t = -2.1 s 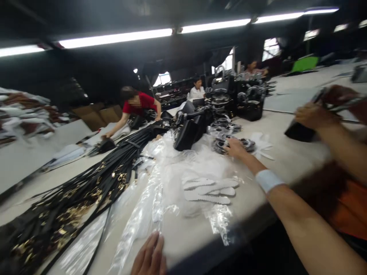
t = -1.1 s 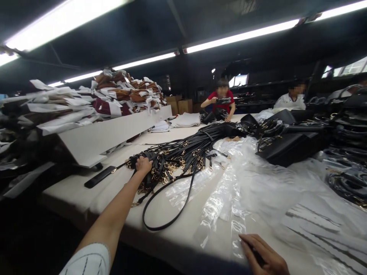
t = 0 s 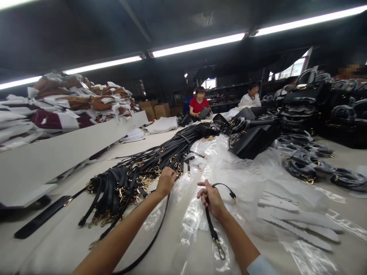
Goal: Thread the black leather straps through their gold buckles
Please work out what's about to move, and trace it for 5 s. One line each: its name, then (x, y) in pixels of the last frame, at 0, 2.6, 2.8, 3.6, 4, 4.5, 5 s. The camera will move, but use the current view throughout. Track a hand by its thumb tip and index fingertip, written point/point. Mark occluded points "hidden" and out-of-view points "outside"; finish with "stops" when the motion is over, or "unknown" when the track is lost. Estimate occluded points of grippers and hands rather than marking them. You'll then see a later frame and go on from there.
short black strap with gold buckle: (209, 214) hidden hidden hidden hidden hidden outside
long black leather strap: (170, 174) outside outside outside hidden hidden outside
left hand: (175, 174)/(176, 175) outside outside unknown

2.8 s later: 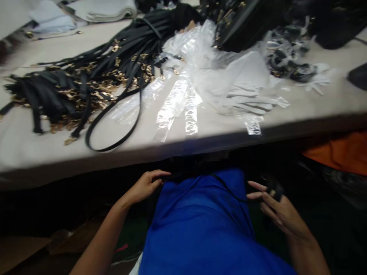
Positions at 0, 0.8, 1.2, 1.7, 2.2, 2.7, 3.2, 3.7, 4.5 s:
short black strap with gold buckle: (274, 189) (244, 192) (234, 204) (233, 198) (214, 182) (203, 177) (190, 183) (151, 189) (178, 188)
long black leather strap: (204, 173) (220, 195) (224, 218) (217, 204) (222, 189) (221, 165) (229, 183) (225, 177) (221, 181)
left hand: (161, 182)/(169, 176) (223, 207)/(226, 204) (222, 194)/(238, 184) (205, 178)/(203, 181) (215, 182)/(212, 184) (185, 162)/(181, 157) (166, 164)/(163, 159) (140, 157)/(145, 154) (168, 167)/(173, 171)
right hand: (259, 192)/(248, 186) (246, 223)/(226, 224) (241, 237)/(222, 237) (238, 226)/(228, 229) (225, 196)/(230, 206) (223, 185)/(225, 193) (228, 201)/(222, 197) (221, 194)/(212, 189) (241, 207)/(232, 215)

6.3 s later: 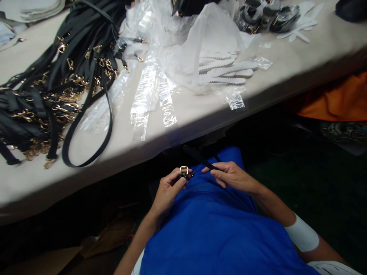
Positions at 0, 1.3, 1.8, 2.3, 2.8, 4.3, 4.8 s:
short black strap with gold buckle: (185, 174) (174, 177) (194, 184) (166, 177) (183, 182) (187, 178) (188, 174)
long black leather strap: (204, 160) (199, 177) (200, 181) (189, 174) (175, 183) (209, 185) (211, 194)
left hand: (187, 179)/(191, 172) (168, 177)/(179, 162) (187, 183)/(197, 172) (164, 176)/(168, 171) (178, 182)/(188, 173) (193, 181)/(194, 173) (190, 178)/(189, 169)
right hand: (210, 171)/(202, 169) (207, 176)/(202, 183) (202, 178)/(195, 185) (200, 168)/(195, 173) (196, 172)/(195, 177) (199, 181)/(196, 183) (204, 189)/(199, 187)

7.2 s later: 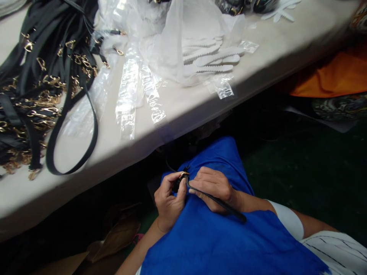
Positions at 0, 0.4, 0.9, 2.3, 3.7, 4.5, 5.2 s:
short black strap with gold buckle: (179, 181) (182, 185) (176, 178) (183, 181) (178, 187) (165, 182) (179, 175)
long black leather strap: (205, 194) (207, 203) (202, 174) (200, 178) (187, 174) (210, 160) (211, 162)
left hand: (184, 180)/(181, 174) (187, 184)/(187, 180) (183, 177)/(182, 172) (188, 181)/(189, 179) (179, 187)/(181, 177) (152, 182)/(159, 181) (158, 177)/(163, 172)
right hand: (193, 190)/(188, 192) (192, 195)/(192, 200) (210, 149)/(199, 153) (193, 181)/(195, 182) (185, 182)/(172, 171) (214, 161)/(210, 159) (205, 179)/(195, 165)

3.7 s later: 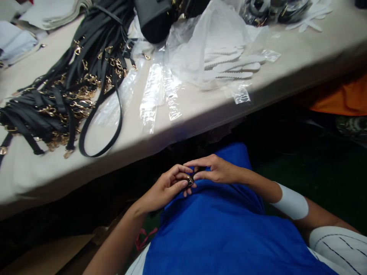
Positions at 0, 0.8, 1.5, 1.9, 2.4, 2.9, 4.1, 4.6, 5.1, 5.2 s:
short black strap with gold buckle: (189, 181) (175, 176) (189, 172) (189, 175) (189, 193) (185, 199) (176, 174) (177, 168) (178, 177) (180, 180)
long black leather strap: (198, 170) (220, 162) (221, 164) (219, 161) (214, 164) (210, 167) (203, 176) stops
left hand: (190, 180)/(191, 173) (165, 173)/(170, 174) (170, 169)/(176, 165) (179, 179)/(181, 177) (174, 194)/(177, 196) (173, 197)/(175, 201) (170, 178)/(173, 172) (167, 171)/(169, 164) (176, 184)/(180, 172) (180, 188)/(184, 175)
right hand: (195, 178)/(184, 166) (224, 163)/(220, 161) (214, 179)/(204, 165) (184, 184)/(178, 170) (188, 197)/(181, 192) (181, 214)/(178, 201) (208, 169)/(193, 159) (197, 181)/(189, 166) (198, 179)/(192, 176) (196, 181)/(193, 181)

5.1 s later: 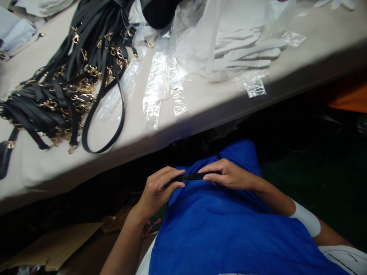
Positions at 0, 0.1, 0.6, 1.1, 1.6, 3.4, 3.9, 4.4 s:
short black strap with gold buckle: (183, 177) (185, 180) (190, 183) (195, 188) (189, 180) (124, 159) (186, 167) (208, 126)
long black leather strap: (209, 174) (210, 176) (208, 178) (210, 182) (210, 177) (225, 139) (202, 171) (242, 141)
left hand: (182, 185)/(186, 172) (186, 189)/(190, 176) (194, 193)/(197, 179) (200, 195)/(203, 183) (190, 186)/(195, 173) (107, 164)/(116, 160) (191, 170)/(203, 163) (146, 121)/(137, 113)
right hand: (204, 179)/(198, 175) (203, 182)/(199, 181) (200, 185)/(198, 185) (206, 188)/(205, 194) (204, 187)/(200, 184) unknown

